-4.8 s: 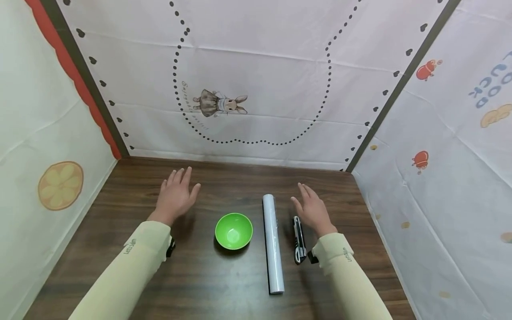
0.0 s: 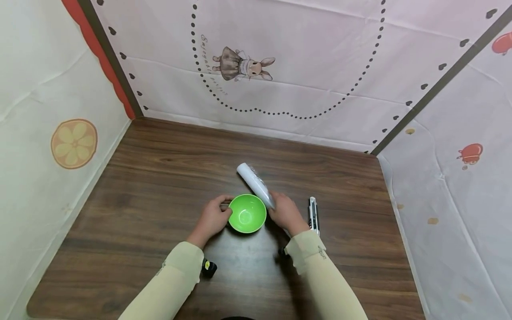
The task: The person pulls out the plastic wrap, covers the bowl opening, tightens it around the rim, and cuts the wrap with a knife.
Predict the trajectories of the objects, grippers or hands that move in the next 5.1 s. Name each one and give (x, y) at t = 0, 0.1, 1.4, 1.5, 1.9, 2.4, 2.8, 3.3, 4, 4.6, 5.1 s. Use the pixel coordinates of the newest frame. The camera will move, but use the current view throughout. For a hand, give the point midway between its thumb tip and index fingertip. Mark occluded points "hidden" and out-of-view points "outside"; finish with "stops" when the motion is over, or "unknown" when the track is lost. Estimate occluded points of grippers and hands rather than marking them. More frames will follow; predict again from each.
green bowl: (246, 213) (247, 214) (256, 220) stops
roll of plastic wrap: (268, 199) (267, 198) (259, 186) stops
left hand: (223, 202) (224, 203) (233, 207) (233, 208) (235, 208) (234, 205) (227, 185) (225, 172) stops
right hand: (260, 198) (258, 197) (255, 185) (255, 184) (251, 182) (251, 181) (250, 181) (250, 180) (255, 182) (260, 183) (269, 182)

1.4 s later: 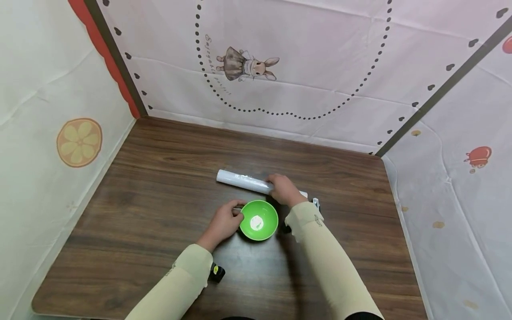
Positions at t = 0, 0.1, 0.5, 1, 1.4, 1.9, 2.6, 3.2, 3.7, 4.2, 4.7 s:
left hand: (235, 207) (236, 208) (237, 208) (237, 205) (230, 185) (228, 172) (229, 176) (229, 174) (228, 176) (226, 177) (220, 176)
right hand: (258, 185) (257, 184) (254, 182) (254, 181) (253, 181) (253, 180) (258, 182) (263, 184) (272, 182) stops

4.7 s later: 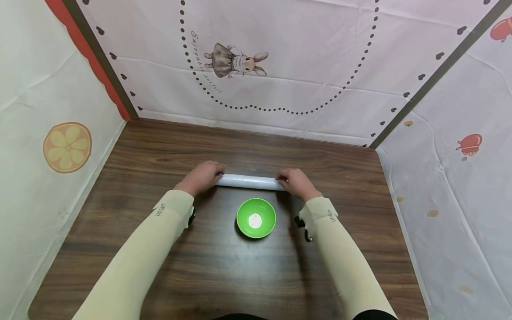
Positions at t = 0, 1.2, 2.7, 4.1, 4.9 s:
left hand: (213, 175) (212, 170) (210, 166) (210, 161) (209, 158)
right hand: (267, 180) (270, 178) (272, 175) (276, 169) (278, 166)

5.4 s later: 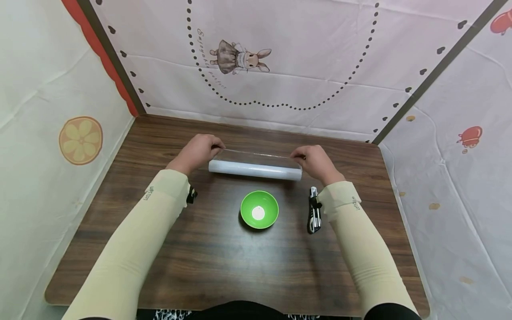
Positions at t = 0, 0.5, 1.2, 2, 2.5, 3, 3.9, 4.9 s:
left hand: (214, 150) (213, 149) (212, 147) (212, 145) (212, 142) (211, 140) stops
right hand: (282, 159) (282, 157) (283, 156) (285, 153) (287, 152) stops

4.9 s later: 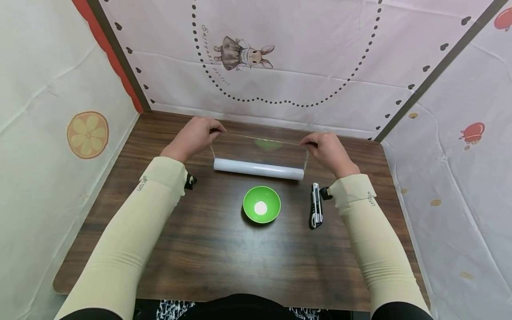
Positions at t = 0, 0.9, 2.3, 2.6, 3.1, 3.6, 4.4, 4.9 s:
left hand: (214, 134) (213, 133) (209, 171) (207, 187) (206, 213) (208, 220) (225, 205) (233, 207)
right hand: (292, 146) (292, 145) (296, 182) (294, 199) (289, 221) (283, 228) (273, 214) (266, 213)

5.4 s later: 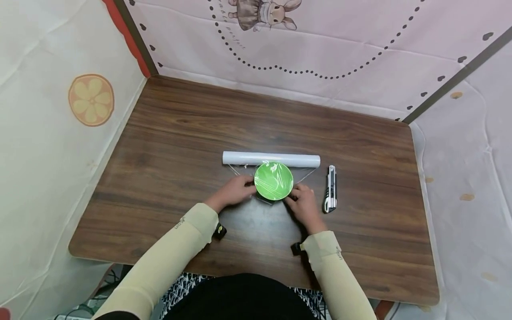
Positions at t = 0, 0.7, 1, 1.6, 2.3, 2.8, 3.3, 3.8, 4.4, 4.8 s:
green bowl: (274, 181) (272, 172) (273, 170) (270, 170) (268, 170) (265, 170) stops
left hand: (247, 187) (249, 172) (251, 170) (249, 171) (244, 170) (241, 168) (239, 167) (242, 170) stops
right hand: (273, 195) (269, 186) (268, 179) (268, 176) (270, 173) (275, 180) (271, 181) (270, 179) (269, 175) (269, 171)

